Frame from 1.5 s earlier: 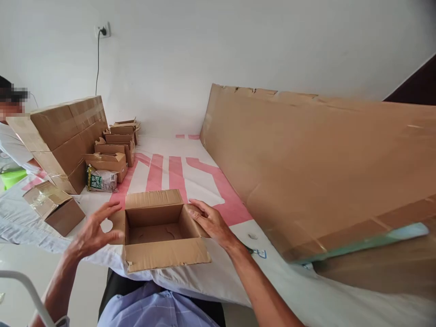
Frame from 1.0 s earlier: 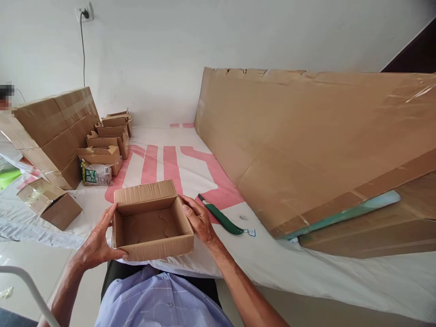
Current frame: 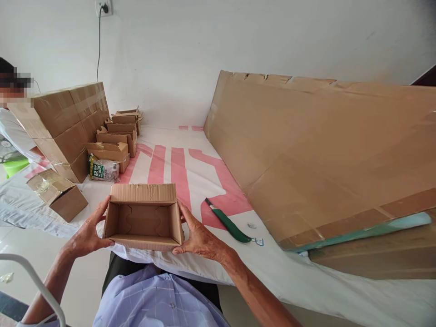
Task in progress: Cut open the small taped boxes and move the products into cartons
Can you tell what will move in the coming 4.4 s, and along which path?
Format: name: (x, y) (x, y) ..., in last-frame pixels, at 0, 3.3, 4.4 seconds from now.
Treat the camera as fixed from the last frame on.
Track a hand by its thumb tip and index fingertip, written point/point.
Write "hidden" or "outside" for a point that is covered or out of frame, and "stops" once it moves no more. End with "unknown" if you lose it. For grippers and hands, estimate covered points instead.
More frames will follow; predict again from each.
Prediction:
empty open cardboard box: (143, 218) (99, 179) (92, 177)
left hand: (115, 239)/(108, 195) (77, 178)/(76, 171) (51, 182)/(40, 182)
right hand: (171, 253)/(174, 197) (109, 191)/(116, 165) (105, 193)/(119, 171)

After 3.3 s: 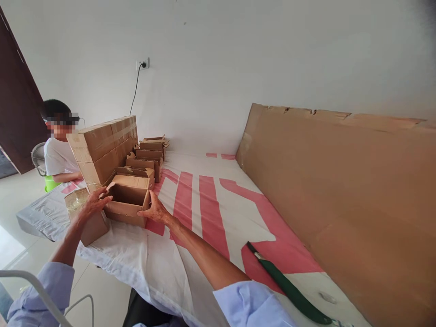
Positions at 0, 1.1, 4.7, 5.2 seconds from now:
empty open cardboard box: (128, 199) (122, 196) (140, 203) (131, 199)
left hand: (109, 196)/(108, 189) (87, 196)/(78, 195) (123, 216)/(131, 199) (112, 205)/(121, 200)

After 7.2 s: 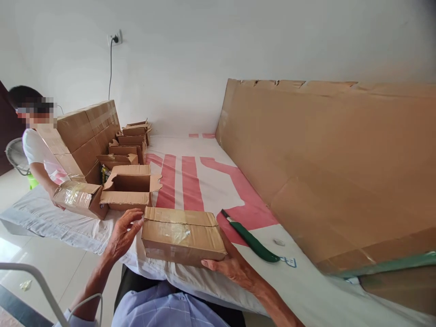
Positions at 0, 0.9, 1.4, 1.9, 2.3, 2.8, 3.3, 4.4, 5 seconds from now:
empty open cardboard box: (129, 188) (129, 188) (122, 192) (110, 186) stops
long taped cardboard box: (182, 236) (183, 239) (183, 239) (183, 239) (185, 237) (174, 231) (172, 231) (171, 230) (170, 227)
small taped box with blue label: (82, 199) (79, 200) (71, 208) (74, 206) stops
green utility knife: (251, 239) (251, 239) (251, 239) (251, 239) (251, 239) (251, 239) (251, 239) (251, 239) (241, 223)
left hand: (140, 221)/(144, 217) (96, 204)/(87, 189) (69, 219)/(72, 203) (88, 210)/(88, 200) (150, 225)/(153, 214) (138, 228)/(142, 221) (138, 226)/(140, 224) (143, 220)/(143, 223) (143, 224)/(140, 221)
right hand: (203, 258)/(198, 226) (198, 205)/(193, 190) (136, 192)/(142, 180) (137, 187)/(139, 177) (212, 222)/(205, 214) (198, 210)/(190, 207) (199, 209)/(190, 206) (205, 208)/(193, 205) (239, 227)/(238, 223)

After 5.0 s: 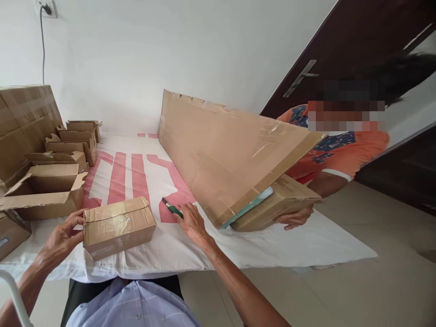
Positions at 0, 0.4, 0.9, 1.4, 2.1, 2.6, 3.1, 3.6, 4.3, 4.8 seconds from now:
long taped cardboard box: (119, 228) (119, 229) (122, 232) (121, 233) (123, 231) (123, 230) (122, 228) (123, 230) (110, 233) (113, 231)
green utility knife: (174, 210) (178, 206) (136, 217) (118, 219) (118, 214) (150, 201) (174, 190) (166, 214) (179, 229) (179, 229)
left hand: (89, 232)/(87, 229) (96, 232)/(95, 231) (92, 241)/(100, 223) (94, 244)/(100, 222) (92, 242)/(102, 222) (92, 240)/(101, 223) (92, 238)/(98, 216) (101, 252)/(96, 205) (89, 244)/(85, 206) (94, 231)/(86, 209)
right hand: (174, 213)/(173, 210) (181, 212)/(182, 217) (145, 216)/(143, 220) (130, 217)/(128, 222) (127, 213)/(124, 216) unknown

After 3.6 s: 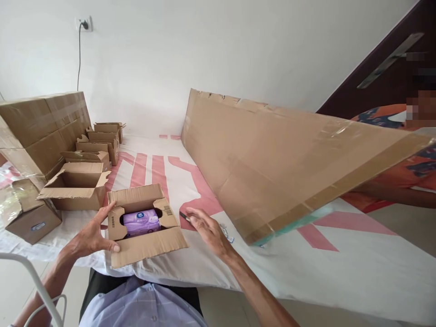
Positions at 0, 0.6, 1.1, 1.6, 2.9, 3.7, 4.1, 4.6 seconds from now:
long taped cardboard box: (143, 228) (130, 229) (133, 228) (132, 227) (134, 228) (135, 230) (137, 230) (137, 233)
green utility knife: (189, 219) (209, 236) stops
purple product pack: (141, 223) (141, 223) (141, 223) (141, 223) (141, 223) (129, 227) (127, 227) (131, 218)
left hand: (121, 246)/(118, 201) (110, 237)/(108, 201) (115, 225)/(109, 204) (95, 214)/(97, 198) (118, 251)/(106, 203) (119, 255)/(106, 205) (120, 252)/(111, 204) (118, 240)/(107, 200)
right hand: (189, 219)/(185, 211) (145, 221)/(149, 199) (170, 209)/(166, 197) (165, 219)/(156, 207) (152, 223)/(146, 217) (149, 231)/(146, 224) (146, 230)/(139, 223) (145, 214)/(140, 199)

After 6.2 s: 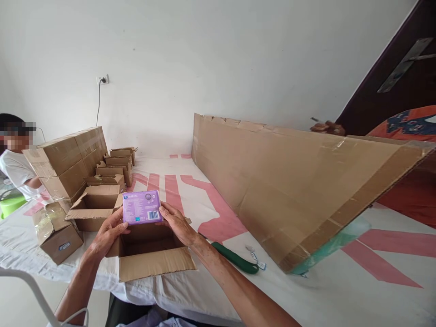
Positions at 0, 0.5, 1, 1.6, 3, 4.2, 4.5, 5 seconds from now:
long taped cardboard box: (153, 247) (153, 247) (153, 247) (153, 247) (153, 247) (153, 247) (153, 243) (170, 265)
purple product pack: (142, 208) (141, 208) (141, 208) (140, 208) (138, 206) (150, 202) (174, 191) (174, 191)
left hand: (129, 221)/(132, 203) (129, 222)/(132, 204) (128, 222)/(132, 205) (127, 222)/(130, 206) (124, 223)/(126, 205) (133, 220)/(135, 197) (146, 269)/(148, 236) (144, 283)/(146, 292)
right hand: (159, 206)/(149, 202) (159, 205)/(149, 202) (158, 205)/(148, 203) (158, 204)/(147, 203) (154, 202)/(144, 199) (159, 206)/(152, 197) (181, 195)/(176, 189) (182, 194)/(179, 190)

